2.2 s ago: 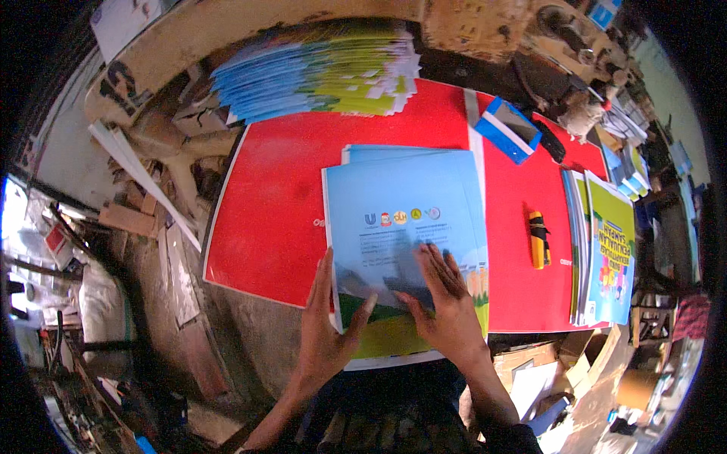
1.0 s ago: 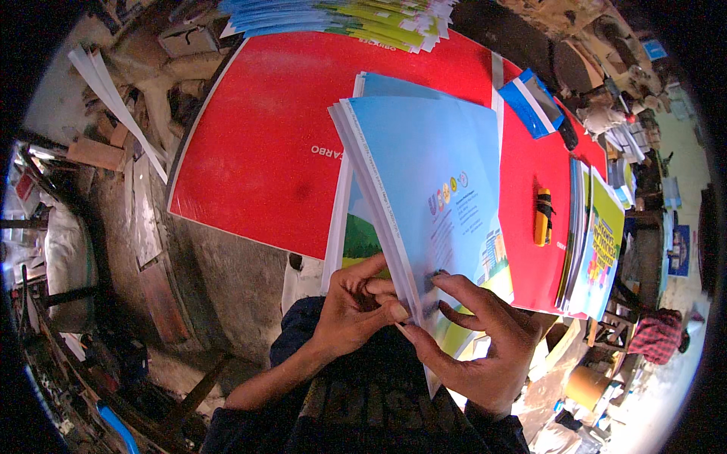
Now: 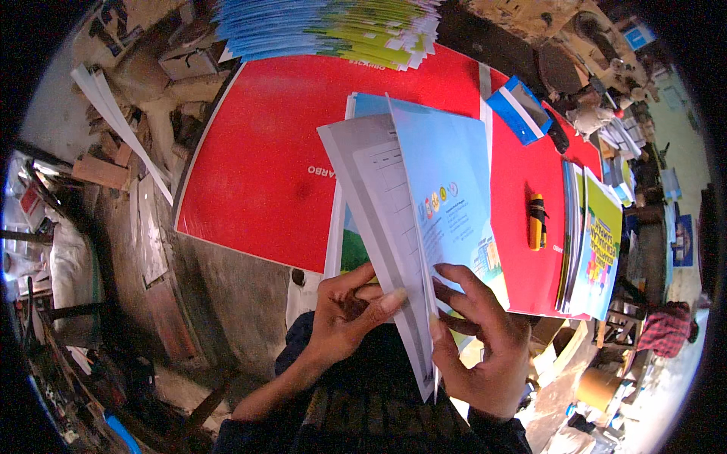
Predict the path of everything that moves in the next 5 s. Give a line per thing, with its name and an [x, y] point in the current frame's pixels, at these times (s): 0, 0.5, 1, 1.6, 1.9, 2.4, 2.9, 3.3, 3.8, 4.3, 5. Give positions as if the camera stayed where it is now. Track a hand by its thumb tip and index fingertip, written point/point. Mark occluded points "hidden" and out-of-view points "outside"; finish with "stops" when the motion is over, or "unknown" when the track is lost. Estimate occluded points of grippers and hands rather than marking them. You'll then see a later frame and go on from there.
blue and green ledger booklet: [423, 227] [395, 225] [392, 229] [390, 239] [384, 234] [381, 232] [378, 232] [379, 232] [380, 230] [382, 228] [378, 233]
yellow and black utility knife: [536, 221] [537, 217] [538, 214] [450, 210] [442, 197] [441, 195] [438, 195] [440, 197] [438, 193] [443, 194] [433, 201]
left hand: [399, 302]/[399, 262] [220, 191]/[218, 184] [387, 192]/[374, 127] [424, 247]/[385, 152] stops
right hand: [431, 323]/[445, 268] [556, 258]/[567, 225] [537, 212]/[552, 207] [438, 221]/[438, 185] [435, 216]/[427, 178] [436, 214]/[429, 179] [446, 212]/[426, 178] [441, 215]/[430, 184] [437, 210]/[426, 177] [429, 207]/[431, 182] [444, 216]/[422, 189]

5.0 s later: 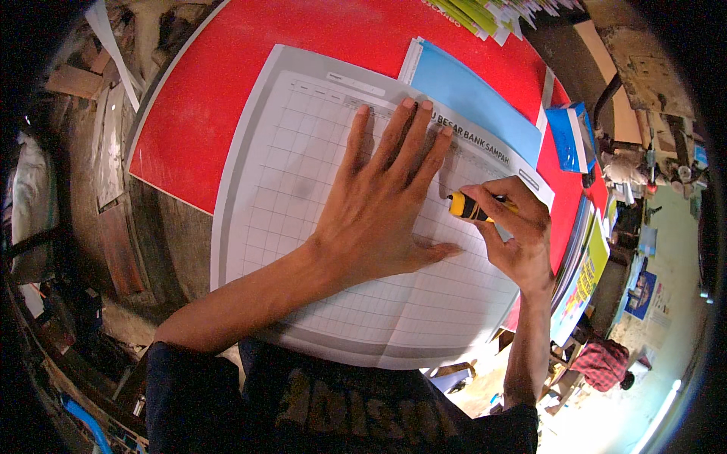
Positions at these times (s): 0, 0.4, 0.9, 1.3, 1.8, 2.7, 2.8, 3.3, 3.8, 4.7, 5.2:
blue and green ledger booklet: [400, 220] [403, 222] [405, 224] [410, 224] [417, 216] [396, 208] stops
yellow and black utility knife: [477, 208] [475, 208] [479, 216] [474, 223] [557, 242] [453, 281] [453, 281] [460, 279] [461, 275] [450, 285] [456, 285]
left hand: [448, 246]/[441, 135] [447, 246]/[440, 131] [446, 253]/[458, 145] [437, 261]/[457, 145] [445, 224]/[459, 122] [419, 312]/[415, 205] [419, 313]/[417, 204] unknown
right hand: [473, 220]/[467, 187] [457, 218]/[465, 186] [456, 228]/[459, 193] [455, 245]/[454, 208] [560, 248]/[557, 210] [449, 287]/[446, 262] [447, 290]/[447, 264] [440, 287]/[449, 255] [441, 281]/[452, 252] [445, 292]/[444, 269] [443, 293]/[449, 264]

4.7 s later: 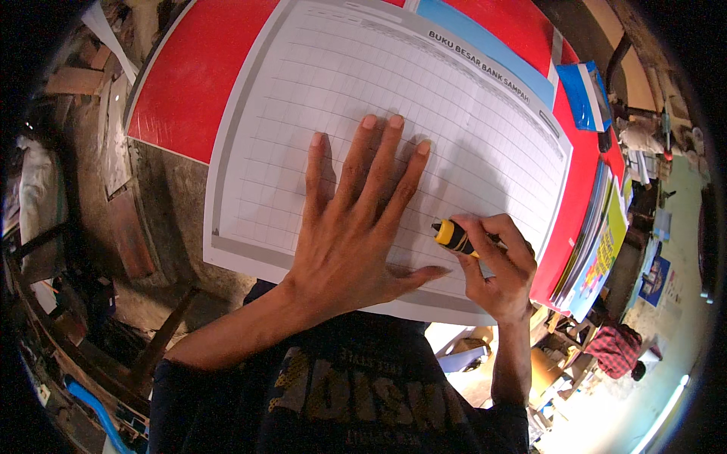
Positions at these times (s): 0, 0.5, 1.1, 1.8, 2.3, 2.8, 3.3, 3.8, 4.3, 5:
blue and green ledger booklet: [409, 159] [410, 155] [404, 156] hidden hidden [400, 157] [409, 156] [423, 163] [477, 181] [438, 176]
yellow and black utility knife: [466, 241] [472, 241] [468, 238] [468, 245] [462, 246] [465, 248] [461, 258] [481, 258] [568, 242] [563, 233]
right hand: [460, 250]/[458, 221] [459, 251]/[464, 216] [456, 248]/[456, 210] [450, 264]/[457, 228] [446, 261]/[451, 220] [442, 260]/[450, 223] [430, 265]/[448, 233] [455, 258]/[478, 234] [575, 236]/[573, 232] [580, 238]/[570, 221]

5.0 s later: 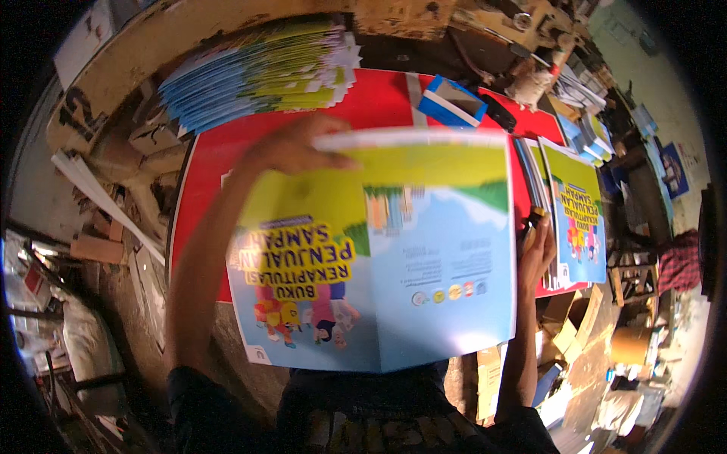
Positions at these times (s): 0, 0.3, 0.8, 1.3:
blue and green ledger booklet: [373, 255] [377, 268] [363, 267] [359, 264]
yellow and black utility knife: [532, 225] [537, 239] [415, 240] [411, 238]
left hand: [349, 170]/[350, 139] [384, 243]/[389, 184] [390, 261]/[385, 204] [394, 266]/[385, 205]
right hand: [545, 217]/[535, 210] [554, 218]/[544, 208] [410, 257]/[396, 225] [409, 256]/[388, 225]

